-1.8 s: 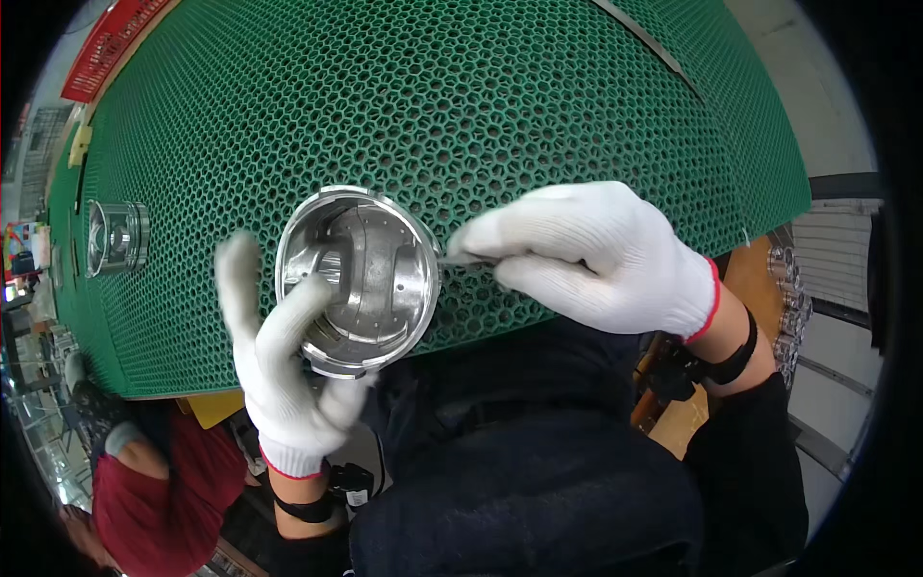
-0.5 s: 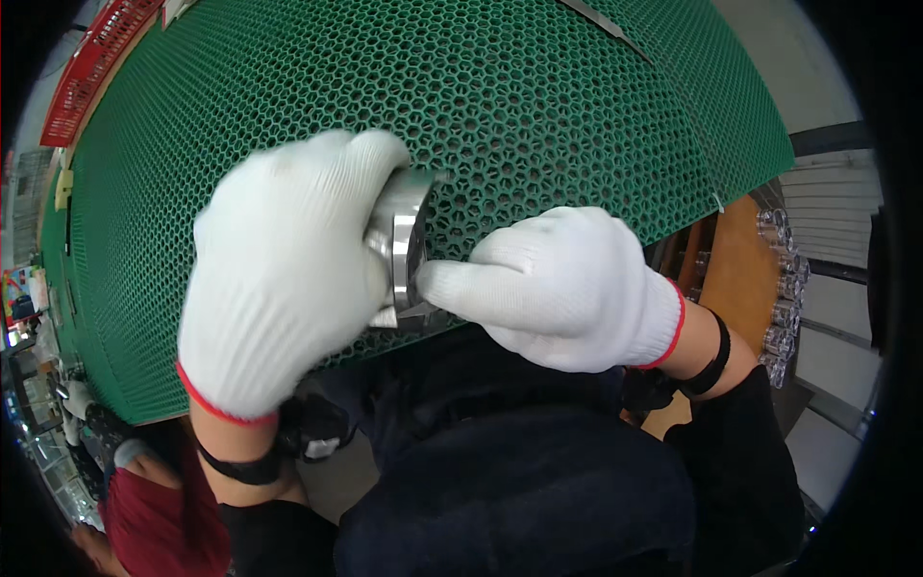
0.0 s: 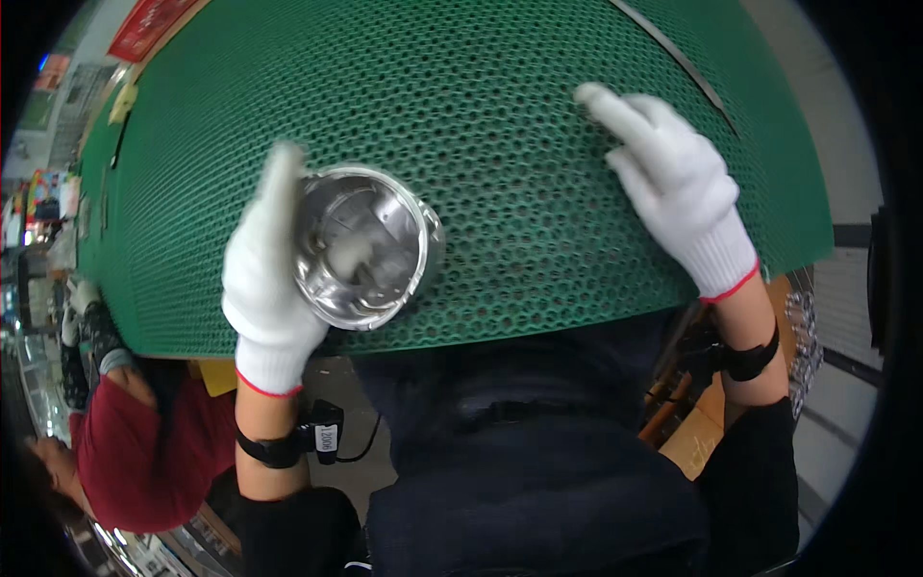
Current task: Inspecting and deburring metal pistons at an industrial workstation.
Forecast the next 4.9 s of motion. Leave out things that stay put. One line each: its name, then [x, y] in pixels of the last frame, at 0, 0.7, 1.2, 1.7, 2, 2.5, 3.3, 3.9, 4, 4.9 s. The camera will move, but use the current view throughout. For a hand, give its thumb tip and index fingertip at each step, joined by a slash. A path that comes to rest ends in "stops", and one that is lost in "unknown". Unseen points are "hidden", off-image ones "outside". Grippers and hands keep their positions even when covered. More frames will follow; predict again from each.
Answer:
metal piston: [363, 248] hidden hidden hidden hidden [161, 149] [161, 149] hidden hidden hidden
metal piston: hidden hidden hidden hidden hidden [648, 521] [577, 201] [437, 173] [437, 173] [389, 260]
metal piston: hidden hidden [692, 509] [692, 509] [672, 514] [681, 496] [443, 71] [315, 112] stops
metal piston: hidden hidden hidden hidden hidden hidden [666, 32] [473, 56] stops
metal piston: hidden hidden hidden hidden hidden [698, 498] outside [364, 34] stops
small metal deburring tool: hidden [694, 140] [694, 140] [694, 140] [694, 140] [694, 140] [630, 97] [584, 73] [586, 99] hidden
right hand: [621, 151]/[589, 103] [672, 386]/[681, 361] [702, 413]/[708, 405] [675, 519]/[685, 535] [660, 522]/[670, 526] [677, 509]/[683, 507] [580, 122]/[530, 75] [632, 119]/[601, 85] [638, 135]/[602, 95] [506, 248]/[459, 221]

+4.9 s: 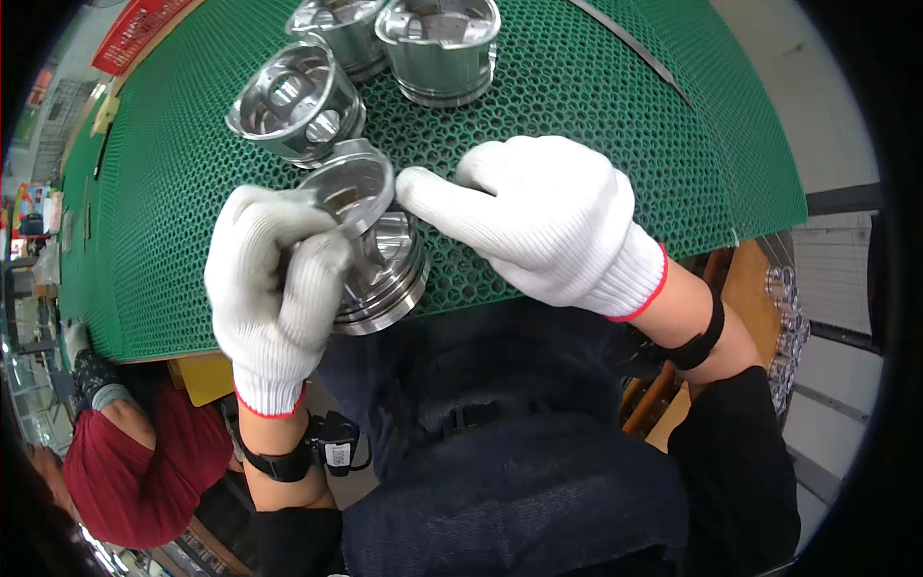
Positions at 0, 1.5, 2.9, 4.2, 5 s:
metal piston: [361, 239] [383, 246] [492, 207] [125, 215] [125, 215]
metal piston: [298, 104] [298, 104] [298, 104] [351, 217] [315, 226]
small metal deburring tool: hidden [499, 255] hidden [429, 192] [526, 247]
left hand: [328, 241]/[322, 226] [421, 334]/[368, 261] [465, 145]/[486, 126] [331, 194]/[322, 170] [351, 356]/[291, 274]
right hand: [476, 214]/[427, 187] [529, 273]/[501, 247] [556, 289]/[529, 265] [500, 213]/[454, 176] [569, 274]/[525, 239]

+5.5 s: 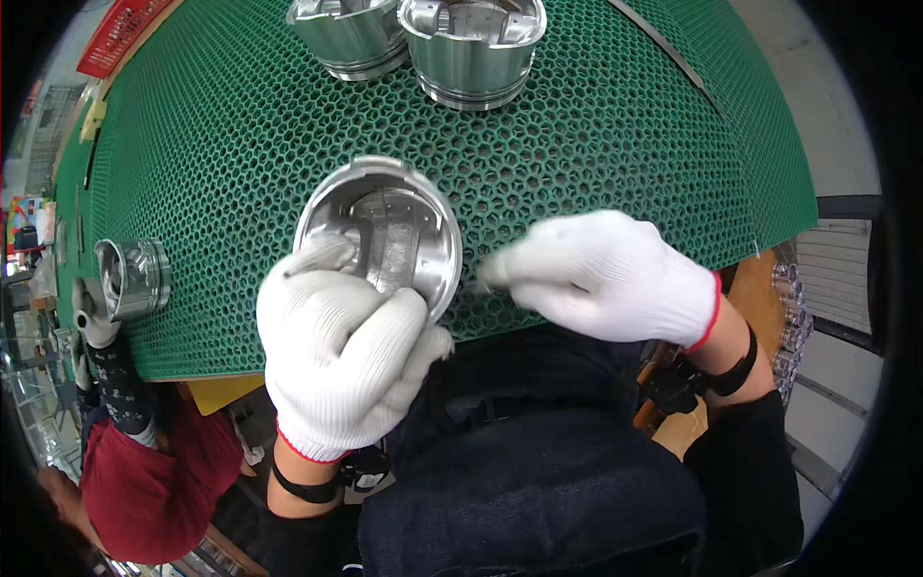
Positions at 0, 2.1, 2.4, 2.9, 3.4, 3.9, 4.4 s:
metal piston: [379, 242] [350, 282] [327, 229] [138, 204] stops
metal piston: [472, 48] [472, 48] [472, 48] [506, 47] [404, 267] [420, 325] [408, 275]
small metal deburring tool: [487, 286] [600, 205] [601, 216] [591, 223] [480, 237] [500, 306] hidden
left hand: [458, 358]/[413, 307] [365, 399]/[342, 331] [333, 280]/[295, 240] [453, 106]/[474, 48] [341, 246]/[345, 236] [453, 382]/[413, 364] [420, 337]/[387, 300]
right hand: [529, 277]/[506, 259] [612, 218]/[594, 196] [616, 227]/[602, 204] [612, 237]/[598, 213] [548, 249]/[516, 227] [535, 303]/[510, 284] [610, 264]/[573, 230]

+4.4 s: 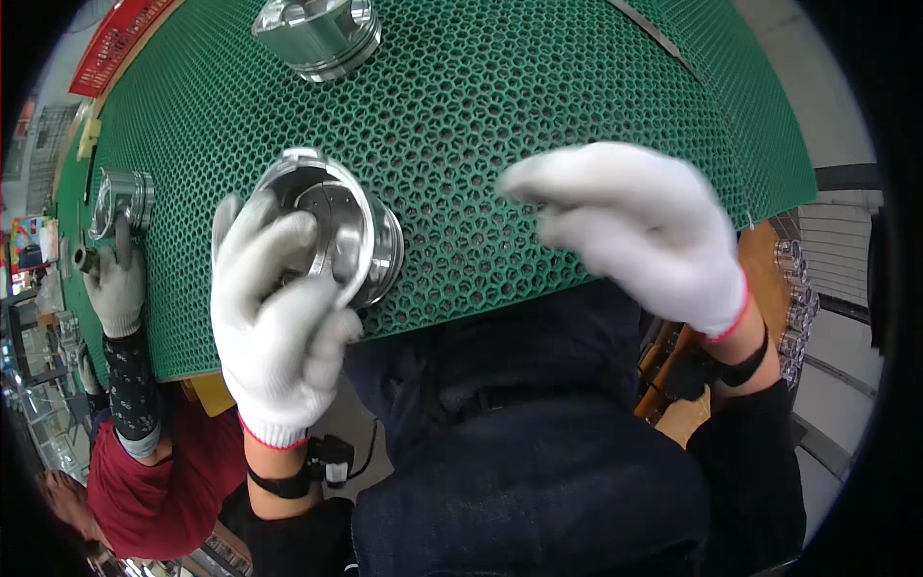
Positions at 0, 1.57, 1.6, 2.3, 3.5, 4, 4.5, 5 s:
metal piston: [332, 231] [484, 270] [489, 270] [316, 275] [122, 209] [122, 209] [122, 209] hidden
metal piston: [319, 35] [319, 35] [319, 35] [319, 35] [332, 162] [352, 255] [338, 253] [378, 221]
small metal deburring tool: hidden [512, 260] [517, 263] [579, 189] hidden hidden [521, 264] [541, 274]
left hand: [361, 308]/[329, 270] [446, 241]/[485, 193] [449, 238]/[488, 189] [308, 298]/[230, 229] [315, 205]/[312, 184] [359, 299]/[343, 286] [452, 407]/[383, 356] [421, 295]/[395, 270]
right hand: [575, 218]/[522, 177] [544, 289]/[523, 261] [544, 290]/[522, 263] [588, 207]/[569, 185] [592, 199]/[569, 169] [466, 248]/[457, 238] [553, 280]/[517, 259] [519, 237]/[489, 221]

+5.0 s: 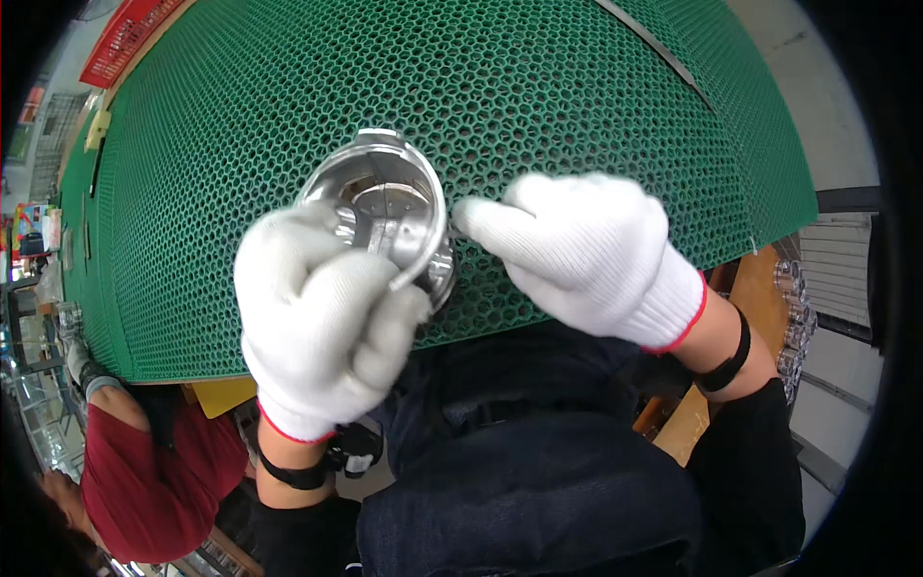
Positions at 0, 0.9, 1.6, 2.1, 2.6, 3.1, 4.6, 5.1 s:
metal piston: [378, 224] [379, 272] [462, 221] [381, 223] [339, 201] [334, 254] hidden hidden
small metal deburring tool: [541, 278] [576, 297] hidden hidden hidden hidden [528, 67] [528, 67]
flat metal file: [653, 43] [653, 43] [653, 43] [653, 43] [614, 23] [360, 225] [441, 65] [441, 65]
left hand: [419, 298]/[394, 271] [355, 262]/[338, 187] [447, 173]/[456, 138] [389, 210]/[360, 140] [387, 303]/[315, 242] [387, 334]/[319, 290] [490, 111]/[448, 21] [738, 247]/[755, 178]
right hand: [517, 244]/[488, 227] [586, 311]/[553, 289] [529, 281]/[517, 272] [586, 261]/[561, 247] [647, 66]/[648, 47] [534, 250]/[448, 187] [702, 399]/[711, 395] [770, 351]/[777, 353]

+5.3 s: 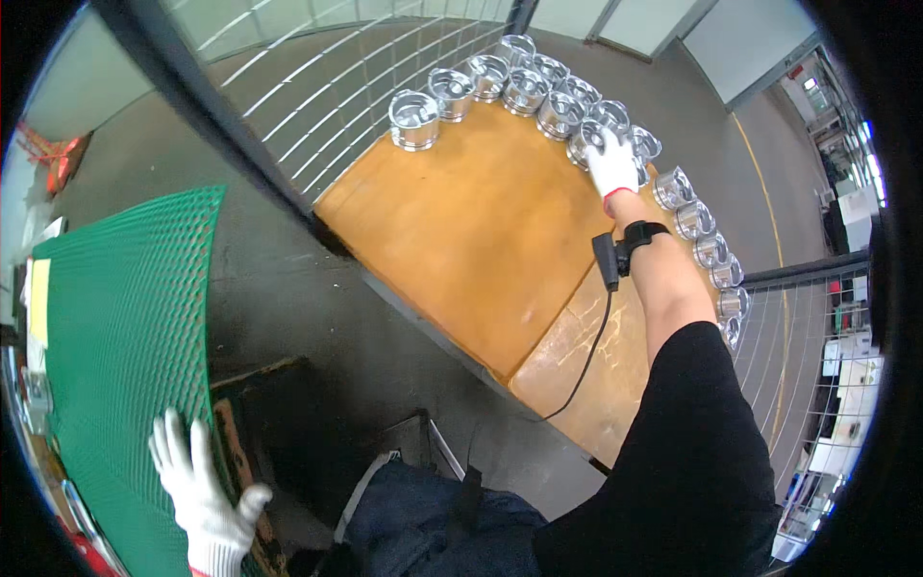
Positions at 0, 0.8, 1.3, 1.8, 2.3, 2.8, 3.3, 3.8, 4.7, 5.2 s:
metal piston: [619, 174] [619, 174] [624, 176] [614, 196] [538, 277] outside outside outside outside outside
bunch of metal pistons: [609, 133] [607, 139] [611, 137] [597, 158] [496, 217] outside outside stops
left hand: [268, 487]/[186, 420] [257, 491]/[183, 432] [256, 491]/[182, 435] [261, 481]/[189, 426] [272, 470]/[213, 411] outside outside outside outside outside
right hand: [584, 147]/[600, 126] [604, 148]/[623, 125] [606, 144]/[624, 124] [603, 162]/[607, 146] [533, 229]/[517, 201] outside outside outside outside outside

